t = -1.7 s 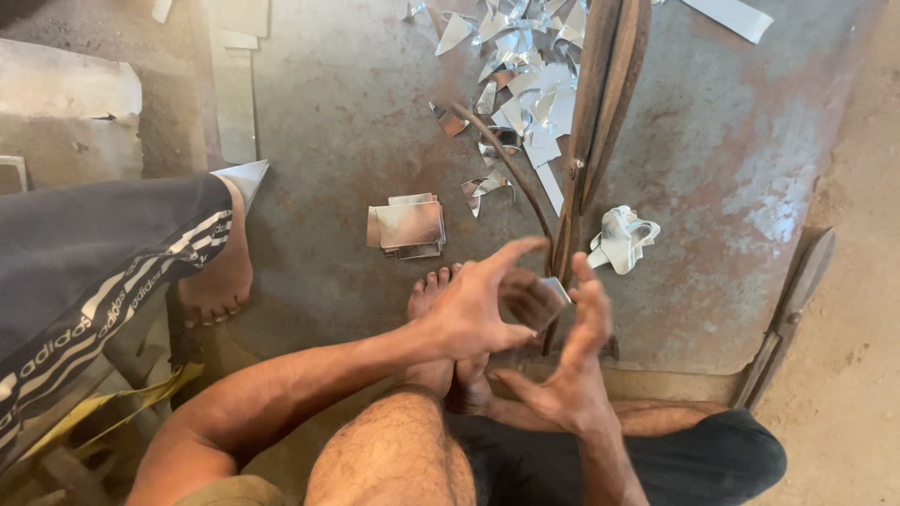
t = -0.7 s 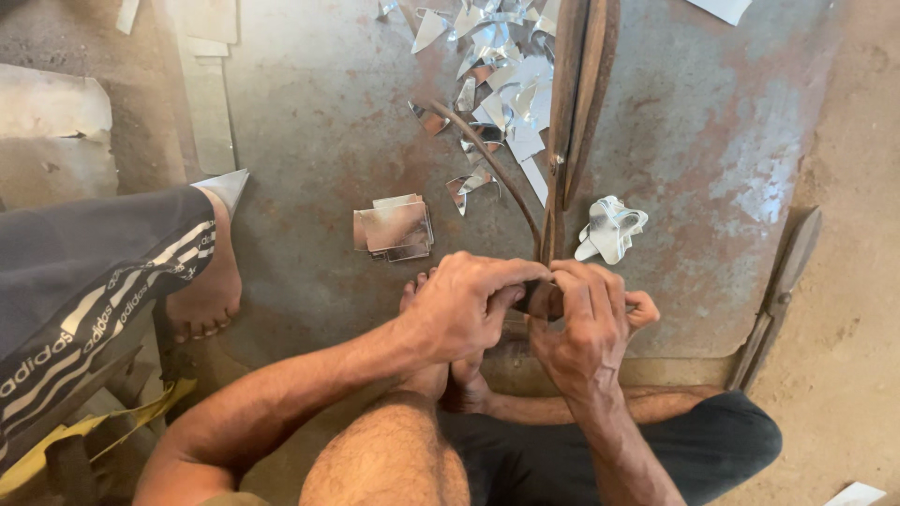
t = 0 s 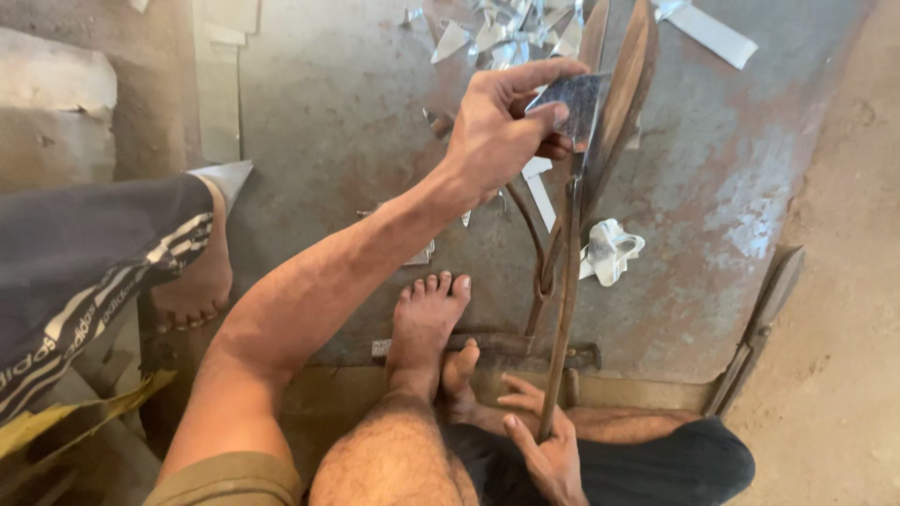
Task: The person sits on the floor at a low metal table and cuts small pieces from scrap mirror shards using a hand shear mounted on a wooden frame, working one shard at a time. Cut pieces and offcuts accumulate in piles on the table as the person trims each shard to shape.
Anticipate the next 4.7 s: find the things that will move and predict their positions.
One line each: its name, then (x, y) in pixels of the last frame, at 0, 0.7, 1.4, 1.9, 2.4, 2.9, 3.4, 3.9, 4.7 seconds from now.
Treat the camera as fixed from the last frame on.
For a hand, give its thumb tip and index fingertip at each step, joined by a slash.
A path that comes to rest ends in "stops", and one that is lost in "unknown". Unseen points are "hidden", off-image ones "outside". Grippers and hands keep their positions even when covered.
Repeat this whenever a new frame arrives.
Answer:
large rusty hand shears: (579, 190) (569, 196) (555, 224) (564, 225) (564, 211) (568, 215) (563, 214) (565, 216) (553, 228)
shiny hexagonal piece: (577, 110) (567, 119) (552, 150) (564, 155) (570, 127) (570, 156) (564, 165) (562, 159) (569, 330)
left hand: (561, 103)/(582, 66) (553, 116)/(577, 77) (539, 152)/(560, 114) (548, 156)/(572, 120) (593, 113)/(565, 121) (610, 120)/(584, 144) (581, 135)/(560, 152) (528, 148)/(559, 169) (549, 335)/(537, 330)
right hand: (509, 422)/(504, 408) (511, 408)/(500, 393) (497, 418)/(493, 384) (509, 399)/(500, 380) (514, 393)/(503, 375) (513, 426)/(497, 402) (501, 415)/(511, 377) (521, 397)/(533, 349) (551, 346)/(560, 340)

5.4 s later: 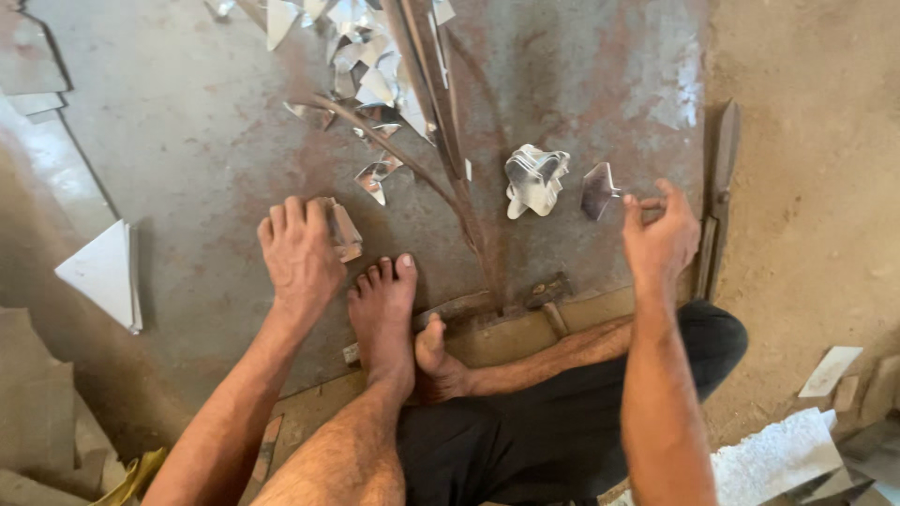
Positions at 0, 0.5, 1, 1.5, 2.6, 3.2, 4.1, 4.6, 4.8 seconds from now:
large rusty hand shears: (442, 141) (442, 141) (442, 141) (442, 141) (468, 127) (434, 129) stops
shiny mirror-like plate: hidden (332, 241) (412, 286) (448, 293) (423, 69) (456, 293) (457, 283) (467, 257) (417, 119)
left hand: (338, 237)/(329, 196) (361, 253)/(332, 212) (428, 313)/(435, 255) (456, 325)/(463, 259) (446, 108)/(392, 50) (489, 324)/(491, 281) (468, 314)/(474, 257) (504, 305)/(488, 217) (420, 153)/(365, 98)
right hand: (619, 190)/(655, 164) outside (398, 379)/(449, 255) (427, 348)/(448, 250) (502, 382)/(503, 377) (434, 353)/(470, 243) (452, 361)/(486, 231) (450, 310)/(465, 209) (458, 298)/(507, 216)

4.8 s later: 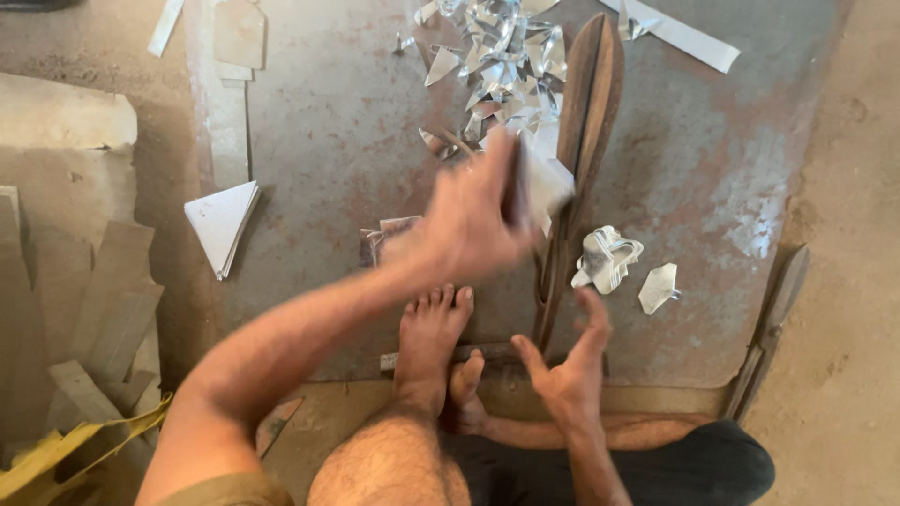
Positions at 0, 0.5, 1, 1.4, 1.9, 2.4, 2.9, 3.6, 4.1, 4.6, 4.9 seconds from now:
large rusty hand shears: (568, 204) (568, 196) (569, 199) (576, 208) (564, 206) (564, 210) (561, 192) (561, 192) (569, 186) (569, 195) (569, 196)
shiny mirror-like plate: (544, 183) (556, 143) (558, 144) (561, 153) (555, 155) (552, 163) (529, 252) (568, 326) (522, 105) (535, 127) (536, 129)
left hand: (535, 210)/(508, 152) (547, 175)/(533, 110) (557, 188)/(535, 119) (568, 168)/(539, 127) (552, 191)/(526, 136) (548, 206)/(525, 136) (552, 308)/(538, 253) (543, 313)/(551, 308) (496, 109)/(492, 108) (517, 133)/(516, 125) (521, 138)/(517, 134)
right hand: (509, 346)/(582, 287) (526, 444)/(527, 447) (528, 417)/(518, 398) (535, 370)/(557, 342) (519, 375)/(539, 354) (522, 391)/(562, 351) (510, 383)/(595, 324) (554, 392)/(581, 275) (523, 433)/(538, 399) (534, 428)/(532, 418) (524, 407)/(535, 369)

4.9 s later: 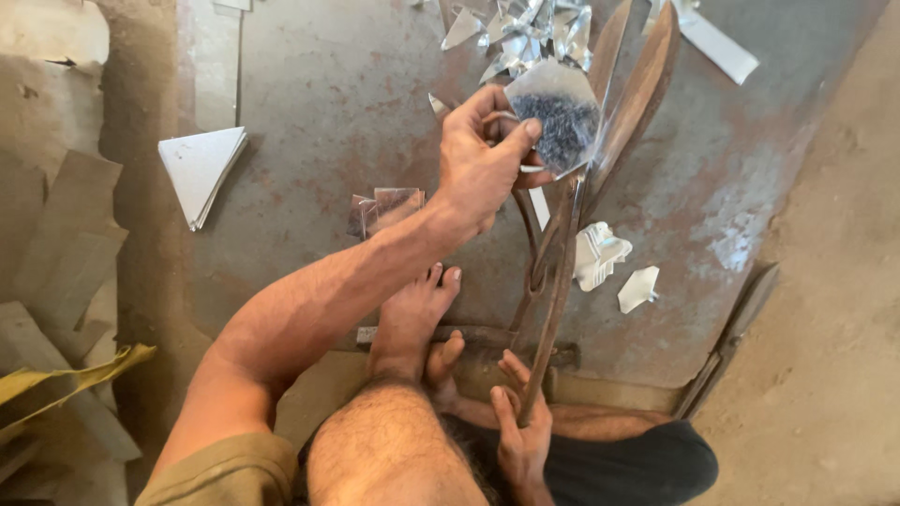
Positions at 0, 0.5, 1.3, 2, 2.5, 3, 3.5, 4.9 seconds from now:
shiny mirror-like plate: (554, 115) (557, 122) (545, 183) (496, 280) (503, 337) (543, 243) (527, 55) (583, 104)
left hand: (537, 122)/(533, 117) (538, 134)/(532, 125) (521, 188)/(516, 185) (502, 280)/(492, 230) (503, 362)/(525, 258) (533, 272)/(505, 168) (492, 64)/(514, 29) (561, 110)/(565, 72)
right hand: (498, 392)/(512, 356) (514, 359)/(524, 334) (506, 351)/(566, 325) (484, 297)/(500, 282) (455, 348)/(518, 284) (544, 273)/(551, 269) (494, 331)/(547, 294) (507, 335)/(521, 310)

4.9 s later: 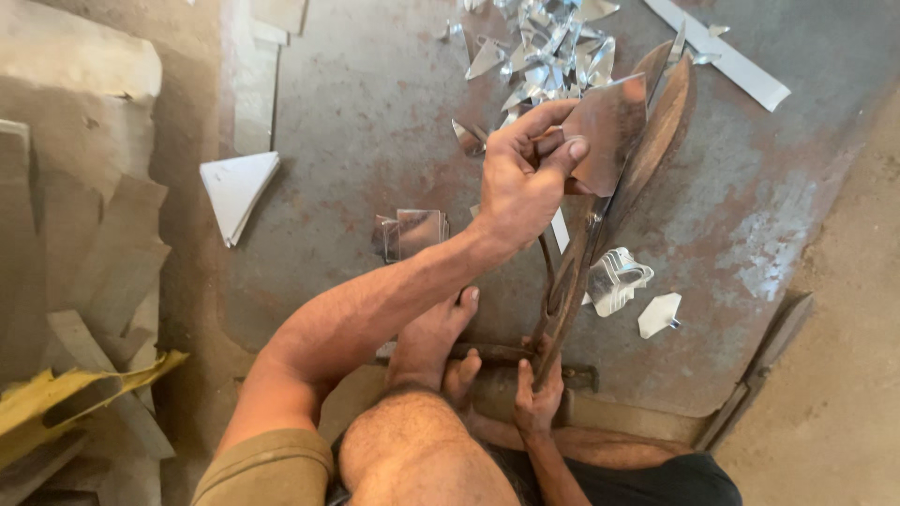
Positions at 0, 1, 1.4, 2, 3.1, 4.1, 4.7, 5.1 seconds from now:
shiny mirror-like plate: (605, 136) (589, 155) (576, 220) (557, 313) (603, 142) (600, 144) (555, 218) (477, 330)
left hand: (582, 142)/(587, 106) (569, 166)/(577, 135) (570, 126)/(623, 103) (538, 320)/(542, 305) (603, 148)/(604, 145) (602, 159)/(595, 161) (535, 223)/(546, 211) (450, 328)/(456, 321)
right hand: (525, 356)/(540, 331) (522, 371)/(544, 337) (535, 403)/(606, 370) (565, 329)/(565, 320) (514, 423)/(501, 404) (521, 401)/(513, 384) (526, 406)/(584, 379) (472, 350)/(468, 351)

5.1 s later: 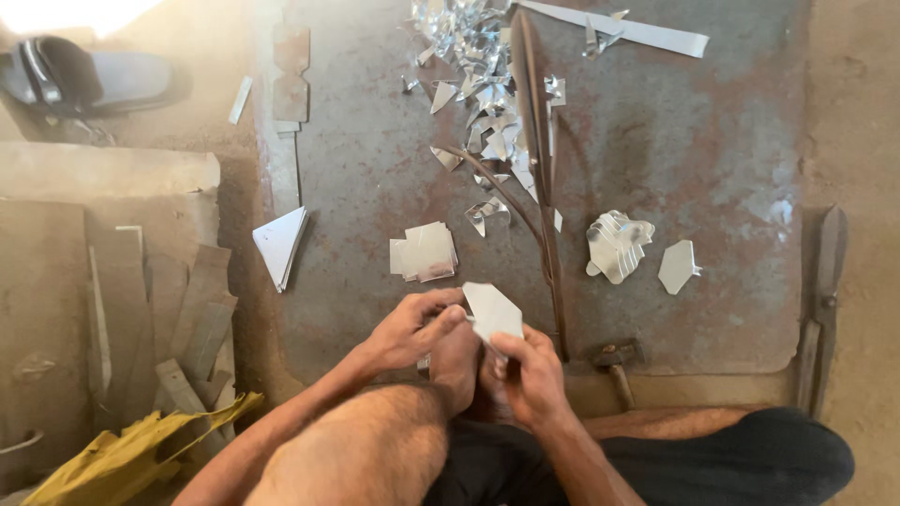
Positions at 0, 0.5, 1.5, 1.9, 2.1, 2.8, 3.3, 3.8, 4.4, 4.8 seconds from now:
large rusty hand shears: (540, 166) (540, 166) (540, 166) (540, 166) (540, 166) (540, 166) (540, 166) (540, 166) (561, 182) (562, 185)
shiny mirror-like plate: (492, 313) (487, 287) (512, 317) (479, 294) (489, 305) (507, 302) (519, 299) (522, 254) (533, 117) (530, 121)
left hand: (462, 311)/(470, 308) (459, 290)/(460, 299) (490, 320)/(526, 294) (480, 314)/(486, 277) (486, 325)/(498, 290) (478, 316)/(493, 260) (503, 305)/(519, 271) (497, 244)/(520, 222) (524, 114)/(533, 82) (524, 119)/(532, 88)
right hand: (495, 337)/(492, 339) (481, 305)/(477, 301) (492, 313)/(495, 322) (473, 355)/(520, 281) (457, 350)/(502, 283) (514, 311)/(516, 311) (533, 311)/(534, 309) (529, 310)/(568, 255) (554, 403)/(556, 370) (559, 387)/(559, 359)

